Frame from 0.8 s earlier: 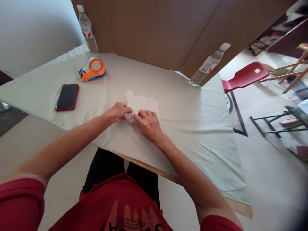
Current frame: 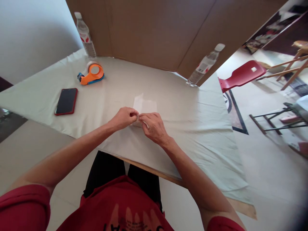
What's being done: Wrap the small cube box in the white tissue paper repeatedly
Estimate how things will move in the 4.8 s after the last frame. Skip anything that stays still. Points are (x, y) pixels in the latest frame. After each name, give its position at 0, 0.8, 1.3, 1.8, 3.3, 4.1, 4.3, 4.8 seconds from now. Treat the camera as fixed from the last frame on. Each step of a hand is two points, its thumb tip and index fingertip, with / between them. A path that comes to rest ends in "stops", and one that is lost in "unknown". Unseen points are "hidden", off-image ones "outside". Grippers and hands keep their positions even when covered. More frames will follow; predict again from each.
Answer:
left hand: (135, 118)/(138, 119) (137, 118)/(140, 119) (139, 119)/(139, 120) (139, 119)/(142, 119) (141, 118)/(139, 118) (141, 119)/(145, 117) stops
right hand: (144, 121)/(139, 121) (150, 118)/(157, 111) (147, 114)/(155, 104) (145, 114)/(151, 104) (143, 108)/(147, 109) (143, 105)/(145, 105) (142, 104)/(143, 104) (142, 104)/(143, 102)

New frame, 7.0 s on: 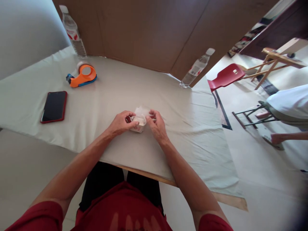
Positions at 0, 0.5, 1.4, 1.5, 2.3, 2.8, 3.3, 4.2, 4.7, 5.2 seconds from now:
white tissue paper: (140, 119) (140, 119) (141, 120) (141, 120) (139, 120) (139, 123) (140, 122) (140, 127) stops
left hand: (138, 123)/(136, 117) (140, 126)/(136, 119) (138, 129)/(139, 122) (139, 130)/(139, 123) (139, 129)/(139, 123) (140, 127)/(140, 122) (140, 127)/(139, 117) (140, 127)/(138, 110) (139, 126)/(139, 111) (139, 125)/(139, 113)
right hand: (146, 116)/(148, 112) (137, 125)/(140, 116) (144, 120)/(142, 124) (143, 120)/(142, 125) (145, 115)/(146, 117) (141, 116)/(141, 119) (139, 130)/(139, 116) (144, 118)/(142, 116) (140, 117)/(140, 120) (139, 118)/(139, 120)

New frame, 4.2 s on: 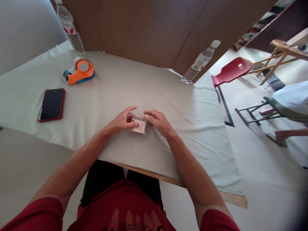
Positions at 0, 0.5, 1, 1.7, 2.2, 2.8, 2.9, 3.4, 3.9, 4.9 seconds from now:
left hand: (140, 125)/(137, 108) (139, 124)/(138, 108) (138, 123)/(138, 110) (139, 120)/(139, 113) (136, 120)/(137, 113) (136, 120)/(137, 116) (136, 120)/(136, 118) (136, 120)/(136, 119) (136, 121)/(136, 119) (136, 123)/(137, 120)
right hand: (144, 116)/(142, 114) (139, 114)/(139, 117) (138, 115)/(138, 118) (139, 119)/(135, 120) (137, 125)/(134, 120) (136, 128)/(134, 120) stops

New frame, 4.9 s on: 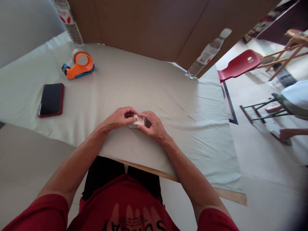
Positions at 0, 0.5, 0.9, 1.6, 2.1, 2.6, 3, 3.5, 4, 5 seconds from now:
white tissue paper: (139, 121) (139, 120) (137, 120) (138, 120) (140, 119) (139, 115) (137, 113) (143, 112) (142, 108) (138, 118)
small cube box with red print: (140, 121) (139, 120) (137, 120) (138, 120) (139, 126) (135, 128) (135, 126) (137, 124) (139, 117) (138, 118)
left hand: (137, 120)/(138, 117) (135, 119)/(137, 111) (136, 122)/(138, 110) (136, 122)/(138, 109) (138, 124)/(139, 106) (136, 113)/(134, 114) (134, 109)/(132, 113) (135, 112)/(129, 112) (122, 104)/(121, 103) (135, 126)/(139, 108)
right hand: (137, 126)/(137, 116) (139, 124)/(140, 111) (138, 118)/(137, 115) (139, 115)/(137, 117) (143, 104)/(143, 108) (148, 80)/(147, 87) (140, 110)/(143, 110) (148, 106)/(149, 108) (161, 104)/(162, 104) (140, 124)/(140, 113)

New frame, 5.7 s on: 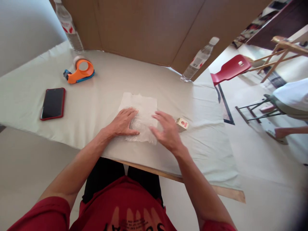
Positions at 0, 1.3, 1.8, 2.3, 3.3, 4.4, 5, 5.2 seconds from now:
white tissue paper: (138, 117) (137, 116) (137, 116) (137, 116) (139, 109) (141, 111) (140, 113) (140, 110)
small cube box with red print: (182, 124) (137, 119) (137, 119) (139, 117) (139, 117) (138, 121) stops
left hand: (139, 133)/(139, 112) (134, 128)/(136, 109) (135, 128)/(136, 107) (134, 131)/(136, 109) (134, 122)/(134, 115) (135, 119)/(132, 121) stops
right hand: (152, 127)/(152, 116) (138, 126)/(137, 111) (140, 125)/(139, 110) (142, 123)/(139, 111) (146, 120)/(145, 122) (143, 119)/(145, 122) (149, 115)/(149, 116) (138, 124)/(137, 122)

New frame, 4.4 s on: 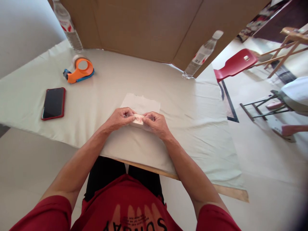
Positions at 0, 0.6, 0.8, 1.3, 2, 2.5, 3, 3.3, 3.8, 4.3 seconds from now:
white tissue paper: (141, 110) (140, 112) (140, 109) (138, 110) (138, 110) (139, 109) (139, 110) (140, 108) (148, 109) (148, 114)
left hand: (134, 118)/(132, 120) (135, 118)/(131, 120) (135, 118)/(131, 120) (124, 115)/(122, 115) (127, 119)/(120, 115) (125, 115)/(120, 115) (131, 117)/(126, 117) (128, 117)/(126, 116) (135, 115)/(133, 115) (136, 119)/(138, 117)
right hand: (142, 118)/(145, 121) (149, 114)/(149, 115) (138, 123)/(137, 121) (136, 126)/(134, 121) (135, 126)/(133, 120) (136, 127)/(133, 119) (135, 127)/(133, 118) (135, 126)/(131, 119) (136, 129)/(134, 122) (161, 129)/(162, 124)

